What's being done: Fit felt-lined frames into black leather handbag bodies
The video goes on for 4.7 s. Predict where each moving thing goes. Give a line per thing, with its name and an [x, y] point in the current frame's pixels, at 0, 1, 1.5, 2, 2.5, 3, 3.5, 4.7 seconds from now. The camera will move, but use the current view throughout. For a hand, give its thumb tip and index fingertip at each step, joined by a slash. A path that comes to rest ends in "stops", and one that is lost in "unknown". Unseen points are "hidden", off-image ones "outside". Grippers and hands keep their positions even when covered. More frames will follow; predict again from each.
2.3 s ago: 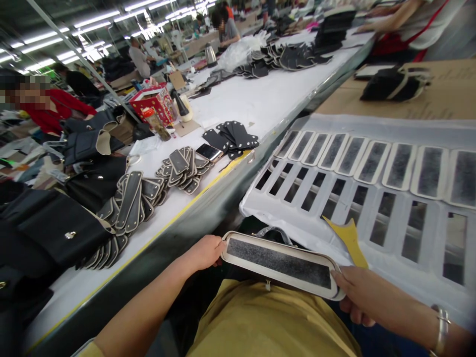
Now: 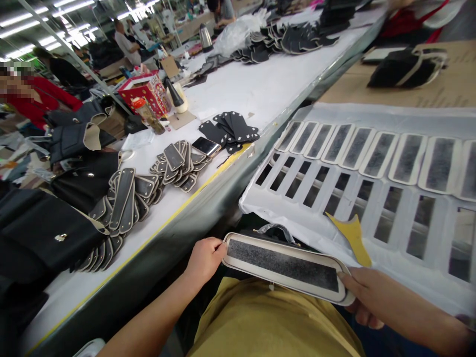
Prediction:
black handbag with felt-lined frame: [284, 266] [283, 264] [282, 266] [270, 267] [267, 264] stops
left hand: [227, 244]/[226, 255] [229, 240]/[221, 241] [229, 245]/[224, 242] [291, 307]/[304, 289] [311, 306]/[320, 288] [309, 310]/[319, 286] [307, 312]/[320, 286] [308, 317]/[319, 288]

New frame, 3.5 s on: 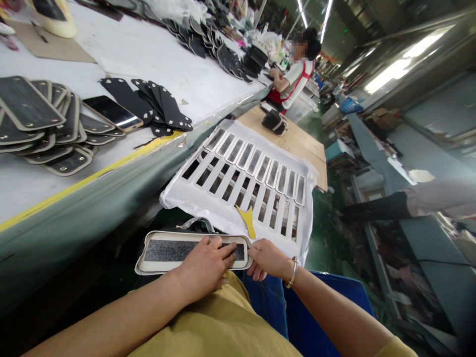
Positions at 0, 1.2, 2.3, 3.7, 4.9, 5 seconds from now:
black handbag with felt-lined frame: [193, 253] [194, 253] [194, 253] [208, 250] [212, 258] [215, 260]
left hand: [228, 281]/[237, 257] [229, 284]/[236, 259] [230, 285]/[237, 258] [157, 239]/[140, 243] [216, 250]/[230, 243] [218, 254]/[239, 244]
right hand: [245, 255]/[249, 266] [245, 254]/[246, 269] [249, 252]/[249, 259] [242, 248]/[251, 258] [249, 241]/[242, 240] [248, 241]/[242, 240]

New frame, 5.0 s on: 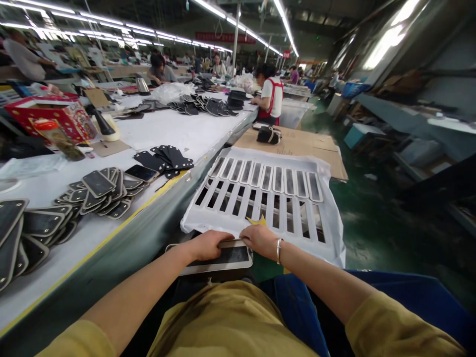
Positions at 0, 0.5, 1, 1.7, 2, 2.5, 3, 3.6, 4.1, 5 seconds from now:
left hand: [215, 252]/[234, 243] [226, 247]/[239, 246] [225, 250]/[235, 248] [211, 245]/[220, 241] [216, 246]/[226, 241] [223, 248]/[235, 243] [219, 251]/[233, 240] [211, 245]/[220, 243] [211, 246]/[220, 245] [194, 246]/[206, 242]
right hand: [243, 239]/[240, 241] [243, 241]/[241, 244] [245, 248]/[244, 248] [233, 237]/[239, 245] [237, 239]/[233, 241] [242, 250]/[238, 247] [235, 243]/[234, 242] [227, 244]/[220, 241] [221, 246]/[215, 244] [212, 243]/[208, 245]

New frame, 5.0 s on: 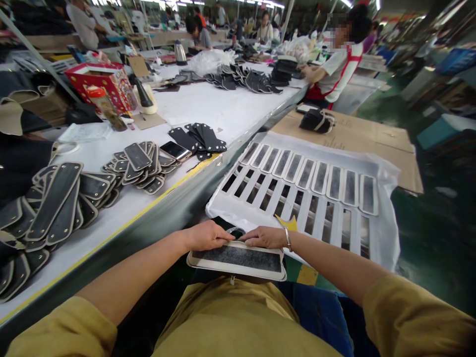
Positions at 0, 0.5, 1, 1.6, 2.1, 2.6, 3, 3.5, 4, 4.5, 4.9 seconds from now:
left hand: [224, 243]/[236, 240] [223, 243]/[236, 243] [208, 239]/[219, 236] [204, 240]/[216, 237] [194, 238]/[206, 236] [191, 239]/[202, 239] [199, 240]/[206, 240] [226, 253]/[231, 244] [261, 280]/[264, 277] [262, 277]/[265, 275] [265, 274]/[264, 278]
right hand: [245, 245]/[237, 241] [233, 245]/[227, 245] [228, 241]/[222, 238] [215, 240]/[211, 240] [210, 237]/[208, 236] [199, 235]/[196, 236] [222, 234]/[215, 234] [273, 231]/[262, 227] [286, 285]/[280, 280] [284, 279]/[282, 286] [281, 279]/[281, 287]

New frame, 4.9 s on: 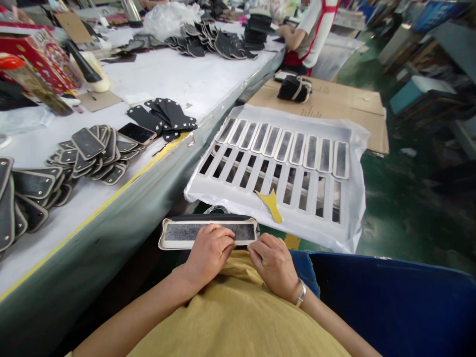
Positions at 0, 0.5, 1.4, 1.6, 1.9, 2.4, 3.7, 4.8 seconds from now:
black handbag with felt-lined frame: [209, 233] [209, 234] [207, 236] [207, 234] [208, 234] [208, 234] [204, 234] [197, 227]
left hand: [235, 245]/[235, 249] [234, 241]/[234, 245] [210, 251]/[210, 252] [209, 247]/[209, 250] [209, 243]/[208, 249] [184, 247]/[188, 236] [159, 248]/[161, 247] [149, 238]/[150, 234]
right hand: [251, 247]/[252, 254] [254, 242]/[252, 237] [240, 269]/[231, 250] [239, 267]/[231, 248] [236, 264]/[227, 247] [217, 266]/[214, 244] [185, 268]/[183, 239] [163, 250]/[155, 230]

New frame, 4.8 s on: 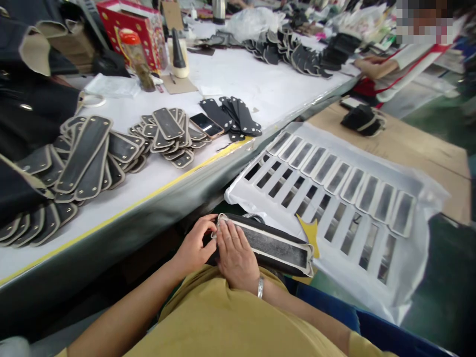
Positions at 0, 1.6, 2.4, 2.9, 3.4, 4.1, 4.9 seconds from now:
black handbag with felt-lined frame: [263, 245] [275, 256] [270, 255] [264, 251] [261, 250] [263, 251] [276, 245]
yellow plastic scraper: [310, 232] [312, 233] [302, 235] [312, 235] [327, 282] [306, 277] [307, 272]
left hand: [215, 239]/[217, 235] [291, 280]/[311, 251] [284, 280]/[297, 244] [286, 278]/[296, 247] [288, 279]/[294, 246] [289, 277]/[296, 248] [326, 225]/[332, 254]
right hand: [219, 253]/[217, 231] [326, 236]/[330, 237] [315, 239]/[319, 240] [327, 248]/[327, 241] [365, 274]/[347, 282] [341, 263]/[334, 282] [328, 244]/[324, 259]

